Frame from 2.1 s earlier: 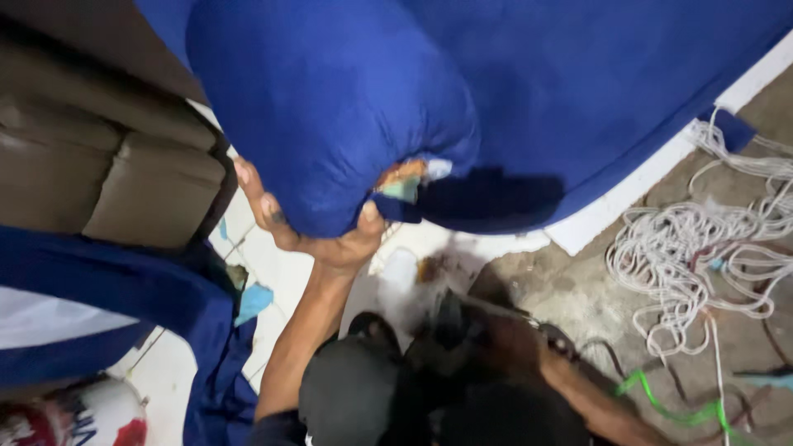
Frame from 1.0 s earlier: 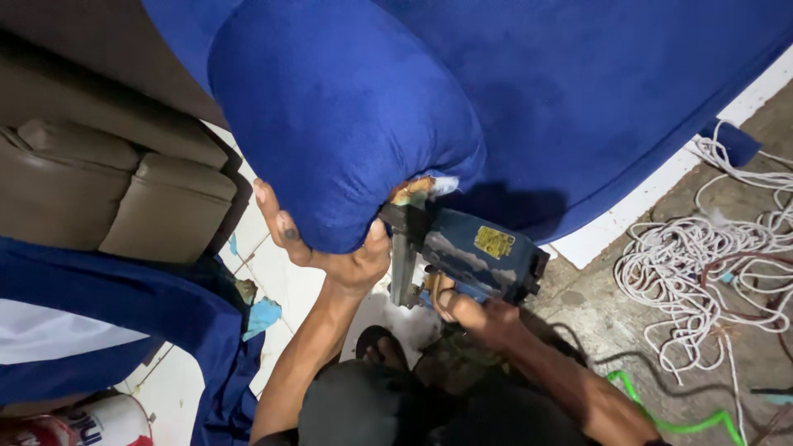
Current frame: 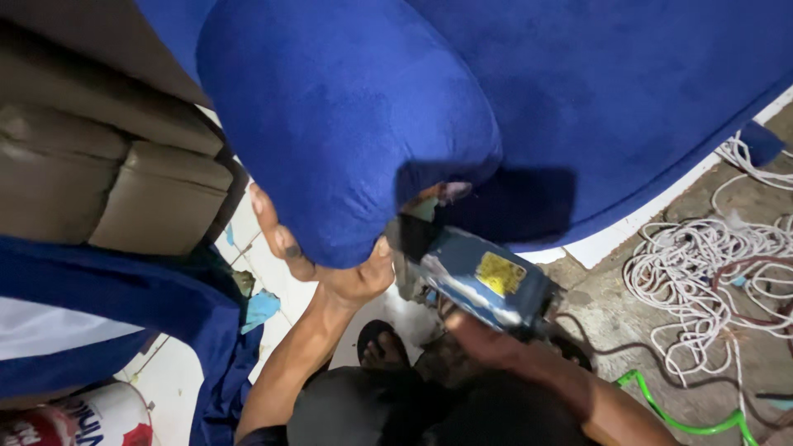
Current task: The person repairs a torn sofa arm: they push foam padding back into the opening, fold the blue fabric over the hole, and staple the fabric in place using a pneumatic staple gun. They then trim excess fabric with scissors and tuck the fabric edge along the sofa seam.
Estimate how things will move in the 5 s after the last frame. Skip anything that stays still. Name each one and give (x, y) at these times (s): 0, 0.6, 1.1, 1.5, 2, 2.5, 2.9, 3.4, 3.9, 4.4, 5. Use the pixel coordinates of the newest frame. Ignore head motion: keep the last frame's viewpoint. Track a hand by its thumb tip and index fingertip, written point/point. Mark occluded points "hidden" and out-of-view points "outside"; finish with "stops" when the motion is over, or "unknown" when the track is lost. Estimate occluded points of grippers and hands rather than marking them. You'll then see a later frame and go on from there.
blue pneumatic staple gun: (473, 275) (470, 333) (489, 370) (489, 370) (489, 370) (489, 370) (490, 351) (476, 338) (483, 240) (485, 239) (488, 244)
green coiled air hose: (688, 421) (682, 439) outside outside outside outside (660, 416) (677, 425) (691, 443) (691, 443) outside
left hand: (378, 239)/(283, 228) (353, 249)/(276, 199) (331, 236)/(281, 198) (392, 238)/(292, 229) (377, 213)/(298, 237) (408, 212)/(296, 229) (397, 210)/(293, 237) (404, 203)/(309, 218) (402, 205)/(299, 232) (413, 220)/(301, 235) (417, 199)/(305, 247)
right hand: (471, 286)/(467, 279) (462, 344)/(457, 317) (395, 246)/(421, 203) (424, 235)/(431, 223) (421, 236)/(413, 218) (423, 208)/(418, 199) (496, 354)/(483, 322) (484, 347)/(481, 311) (468, 284)/(465, 285) (474, 285)/(471, 285) (468, 288)/(470, 289)

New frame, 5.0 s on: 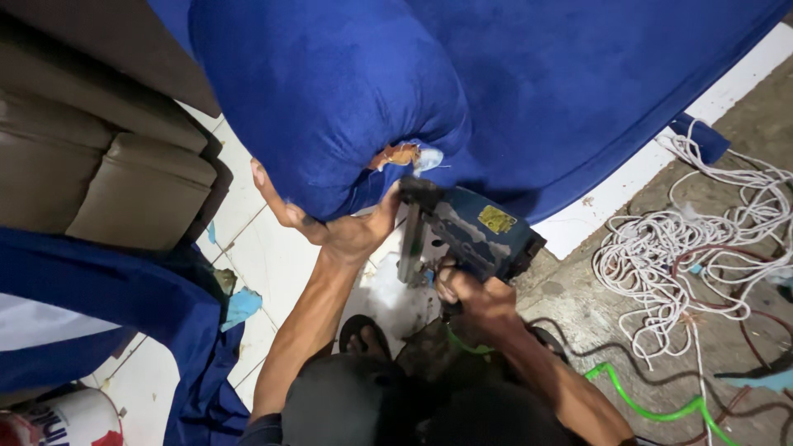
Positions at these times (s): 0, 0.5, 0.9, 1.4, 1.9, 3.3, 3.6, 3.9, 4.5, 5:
blue pneumatic staple gun: (466, 233) (458, 223) (465, 219) (459, 300) (456, 340) (464, 347) stops
small blue fabric patch: (700, 138) (700, 138) (700, 138) (700, 138) (700, 138) (566, 289) (523, 272) (488, 263) (443, 231) (441, 214)
green coiled air hose: (663, 413) (662, 402) (662, 410) outside outside outside stops
left hand: (398, 183)/(290, 216) (388, 188)/(286, 210) (385, 192)/(281, 208) (344, 209)/(308, 183) (373, 205)/(366, 189) (548, 293)/(557, 256) (499, 273)/(492, 260) (465, 254)/(460, 244) (420, 193)/(405, 195) (418, 190)/(413, 184)
right hand: (448, 275)/(449, 276) (451, 269)/(446, 263) (451, 262)/(446, 263) (474, 336)/(474, 294) (445, 355)/(440, 333) (583, 305)/(586, 270) (518, 283)/(523, 270) (492, 267)/(499, 254) (458, 247)/(441, 203) (461, 221)/(431, 176)

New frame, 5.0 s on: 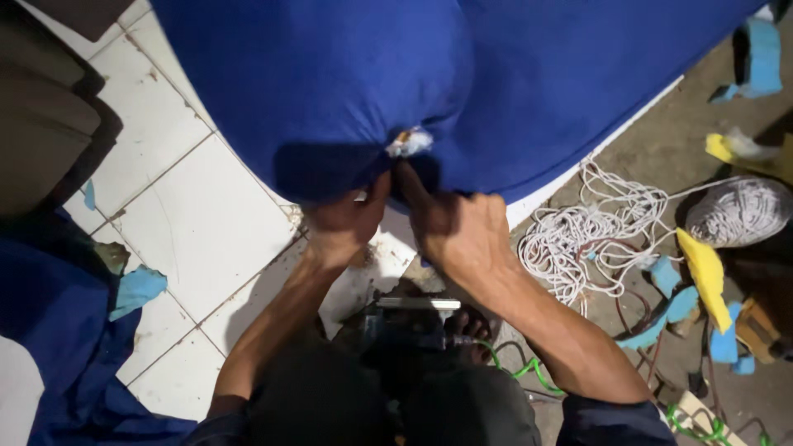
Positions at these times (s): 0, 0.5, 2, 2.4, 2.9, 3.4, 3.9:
small blue fabric patch: (403, 198) (418, 203) (397, 265) (367, 246) (390, 233) (433, 239) (438, 246)
left hand: (383, 172)/(379, 165) (402, 205)/(398, 190) (388, 253)/(394, 240) (367, 236)/(372, 227) (388, 231)/(389, 215) (397, 255)/(395, 244) (402, 268)/(405, 252)
right hand: (427, 208)/(402, 160) (433, 220)/(414, 161) (424, 282)/(426, 264) (510, 321)/(512, 309) (412, 241)/(415, 212) (451, 248)/(446, 235) (452, 264)/(457, 258)

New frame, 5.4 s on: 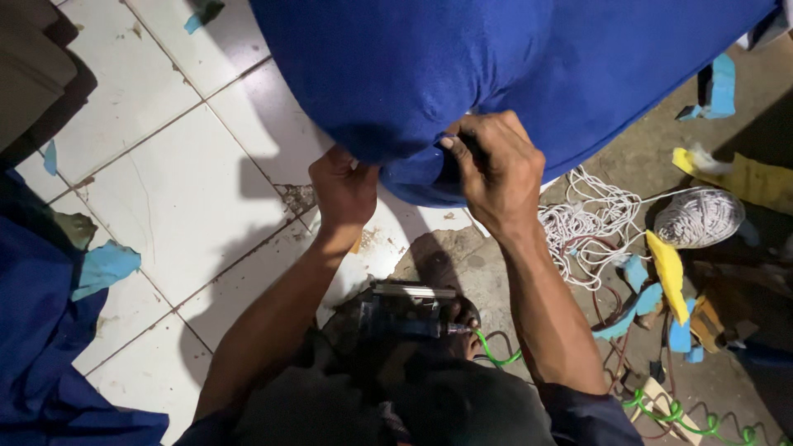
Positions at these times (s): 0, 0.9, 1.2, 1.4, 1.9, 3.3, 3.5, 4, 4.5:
small blue fabric patch: (419, 170) (418, 168) (429, 219) (419, 205) (433, 201) (426, 225) (431, 213) (417, 192) (420, 186)
left hand: (382, 149)/(380, 143) (370, 146)/(350, 132) (397, 207)/(400, 168) (408, 198)/(405, 167) (387, 201)/(369, 174) (393, 241)/(387, 226) (412, 194)/(404, 168) (377, 148)/(374, 158) (357, 146)/(358, 143)
right hand: (446, 137)/(452, 129) (444, 131)/(454, 129) (434, 183)/(436, 161) (423, 220)/(433, 166) (479, 197)/(491, 177) (460, 203)/(451, 195) (451, 186)/(452, 181) (456, 146)/(466, 143) (468, 140)/(475, 132)

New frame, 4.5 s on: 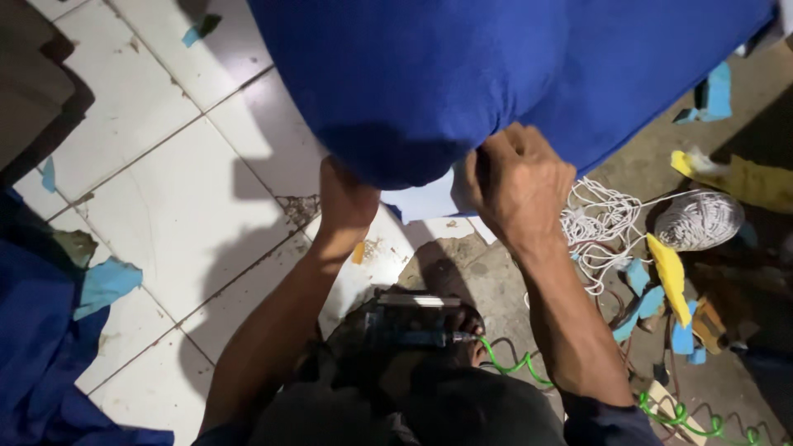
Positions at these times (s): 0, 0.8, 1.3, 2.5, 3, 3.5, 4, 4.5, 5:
blue pneumatic staple gun: (409, 322) (409, 322) (409, 322) (409, 322) (409, 322) (409, 322) (395, 323) (424, 268) (467, 214)
small blue fabric patch: (424, 198) (448, 192) (443, 184) (439, 183) (426, 175) (418, 153) (392, 137) stops
green coiled air hose: (694, 421) (694, 421) (694, 421) (694, 421) (694, 421) (694, 421) (568, 376) (618, 405) (714, 401)
left hand: (359, 158)/(360, 154) (436, 223)/(433, 204) (390, 185)/(392, 171) (367, 172)/(379, 168) (375, 198)/(372, 193) (388, 194)/(416, 151) (361, 186)/(406, 146) (366, 181)/(415, 142) (365, 182)/(415, 140)
right hand: (473, 153)/(480, 145) (486, 222)/(469, 199) (482, 177)/(487, 163) (477, 153)/(478, 143) (471, 157)/(465, 132) (465, 188)/(474, 159) (390, 338)/(372, 313) (416, 279)/(408, 272) (444, 219)/(437, 236)

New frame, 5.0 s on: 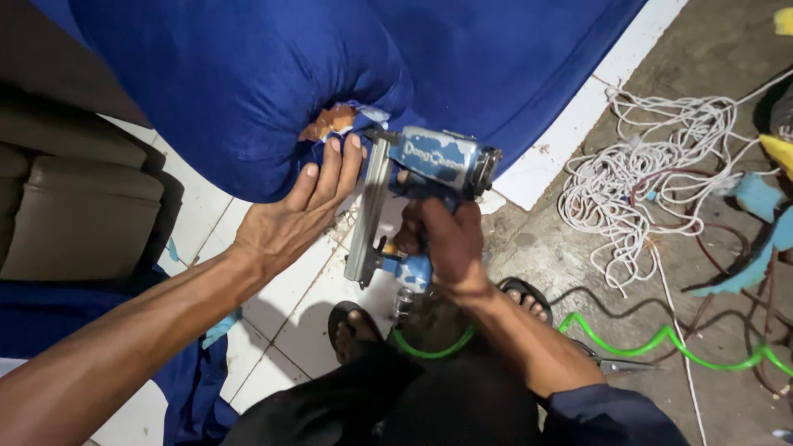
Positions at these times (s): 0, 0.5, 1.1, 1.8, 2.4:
blue pneumatic staple gun: (421, 192) (423, 190) (424, 189) (469, 228) (489, 224)
small blue fabric patch: (344, 139) (347, 142) (346, 152) (367, 157) (402, 177)
green coiled air hose: (667, 341) (661, 350) (644, 337) (693, 373) (740, 363)
left hand: (329, 191)/(351, 141) (331, 198)/(348, 152) (324, 208)/(335, 182) (386, 180)/(354, 166) (370, 167)/(366, 161)
right hand: (417, 202)/(414, 221) (418, 203)/(411, 199) (423, 207)/(408, 192) (465, 252)/(464, 251) (481, 252)/(482, 239)

